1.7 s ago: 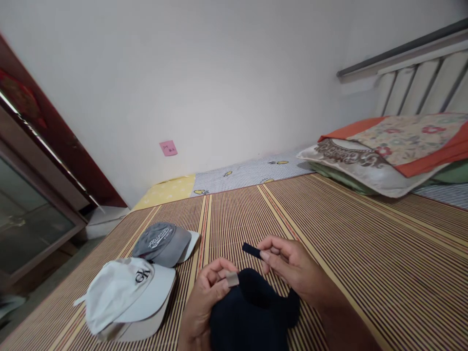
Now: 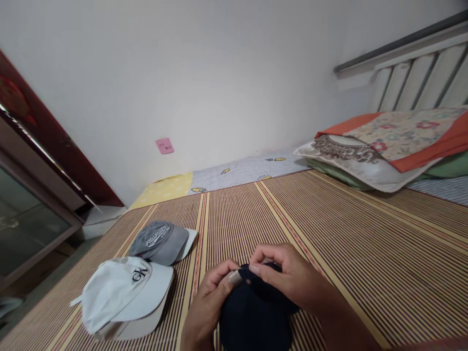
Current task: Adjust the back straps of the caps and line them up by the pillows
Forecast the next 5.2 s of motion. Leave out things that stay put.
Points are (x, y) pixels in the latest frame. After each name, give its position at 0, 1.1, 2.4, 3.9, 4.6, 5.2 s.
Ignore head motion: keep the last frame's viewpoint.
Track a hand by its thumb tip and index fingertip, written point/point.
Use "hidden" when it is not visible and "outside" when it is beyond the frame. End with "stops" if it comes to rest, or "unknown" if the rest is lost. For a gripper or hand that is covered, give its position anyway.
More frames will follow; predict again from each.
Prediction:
navy baseball cap: (255, 310) (258, 311) (249, 297) (257, 302) stops
left hand: (237, 272)/(242, 283) (245, 265)/(243, 281) (219, 253)/(218, 251) (232, 253)/(235, 263) (233, 252)/(231, 263) (237, 256)/(234, 265)
right hand: (250, 267)/(254, 279) (248, 261)/(248, 262) (256, 247)/(257, 260) (254, 263)/(252, 258) stops

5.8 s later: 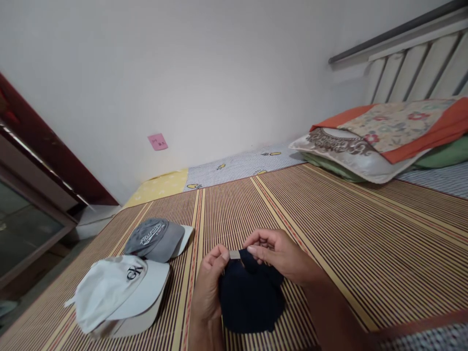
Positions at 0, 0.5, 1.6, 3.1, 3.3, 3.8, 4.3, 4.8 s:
left hand: (230, 250)/(226, 260) (232, 252)/(226, 262) (230, 253)/(228, 260) (235, 255)/(230, 265) (231, 254)/(226, 264) (218, 254)/(215, 260) (221, 256)/(217, 261) (223, 256)/(217, 257)
right hand: (247, 249)/(246, 250) (246, 251)/(246, 251) (243, 254)/(241, 253) (246, 261)/(239, 253) (250, 249)/(243, 245) (257, 255)/(259, 258) (270, 238)/(262, 236) (269, 232)/(265, 234)

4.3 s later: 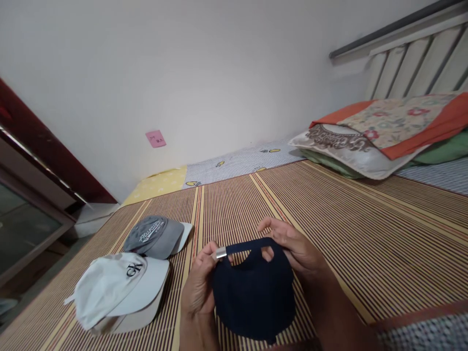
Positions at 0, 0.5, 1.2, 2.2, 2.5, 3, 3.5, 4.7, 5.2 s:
navy baseball cap: (253, 292) (256, 288) (259, 291) (258, 291) (258, 290) (262, 287) (273, 296) (272, 293) (268, 288)
left hand: (221, 252)/(217, 257) (223, 252)/(217, 254) (226, 252)/(219, 253) (226, 251)/(218, 255) (226, 250)/(218, 255) (232, 247)/(223, 257) (251, 254)/(241, 263) (247, 251)/(239, 263) (243, 247)/(250, 260)
right hand: (270, 233)/(262, 232) (269, 228)/(265, 230) (285, 242)/(258, 229) (275, 246)/(260, 234) (272, 241)/(258, 232) (261, 226)/(255, 224) (261, 256)/(249, 252) (260, 257)/(252, 257) (261, 255)/(254, 255)

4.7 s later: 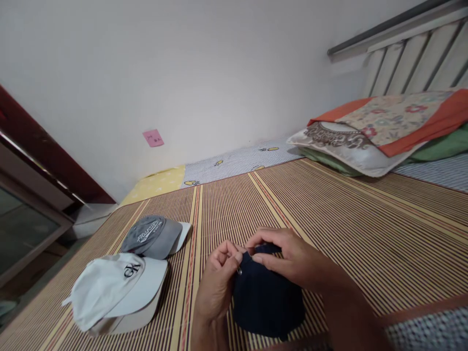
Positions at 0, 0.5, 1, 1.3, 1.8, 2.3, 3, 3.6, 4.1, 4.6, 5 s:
navy baseball cap: (268, 293) (264, 288) (259, 287) (254, 283) (256, 291) (257, 292) (263, 300) (265, 302) (267, 302) (262, 304) (263, 305)
left hand: (243, 251)/(236, 263) (239, 247)/(247, 260) (239, 253)/(238, 254) (227, 251)/(226, 245) (229, 258)/(226, 256) (228, 256)/(226, 259) (244, 257)/(237, 266) (241, 255)/(236, 264) (249, 260)/(247, 268) stops
right hand: (256, 257)/(248, 257) (257, 255)/(250, 255) (260, 234)/(252, 239) (266, 238)/(257, 238) (278, 249)/(264, 243) (278, 234)/(265, 237) (255, 244)/(253, 251) (250, 254)/(260, 260) (251, 253)/(263, 257) (248, 262)/(260, 265) (251, 265)/(260, 264)

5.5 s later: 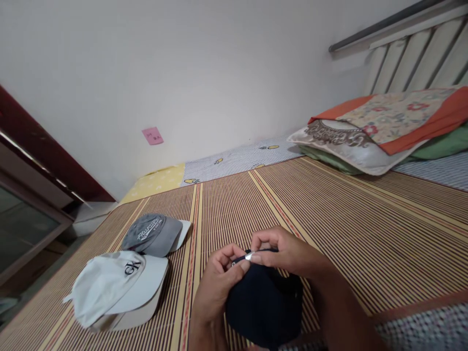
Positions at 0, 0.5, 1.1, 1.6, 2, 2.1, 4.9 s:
navy baseball cap: (264, 301) (257, 292) (250, 284) (256, 285) (253, 266) (250, 264) (247, 270)
left hand: (251, 261)/(244, 265) (235, 253)/(233, 260) (215, 254)/(215, 244) (208, 255)/(212, 245) (212, 253)/(211, 242) (211, 253)/(209, 240) (218, 236)/(226, 227)
right hand: (251, 258)/(260, 260) (260, 232)/(259, 243) (272, 239)/(263, 235) (279, 228)/(276, 225) (269, 215)/(268, 210) (268, 216)/(266, 211) (263, 213)/(241, 219)

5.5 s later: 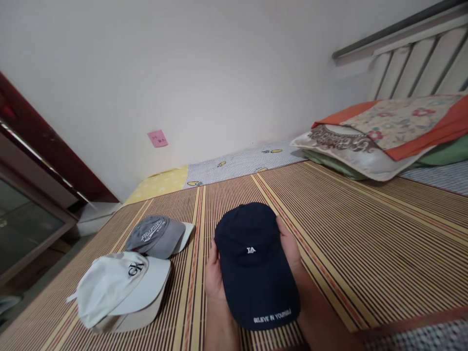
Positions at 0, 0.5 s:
left hand: (215, 239)/(232, 228) (207, 246)/(224, 230)

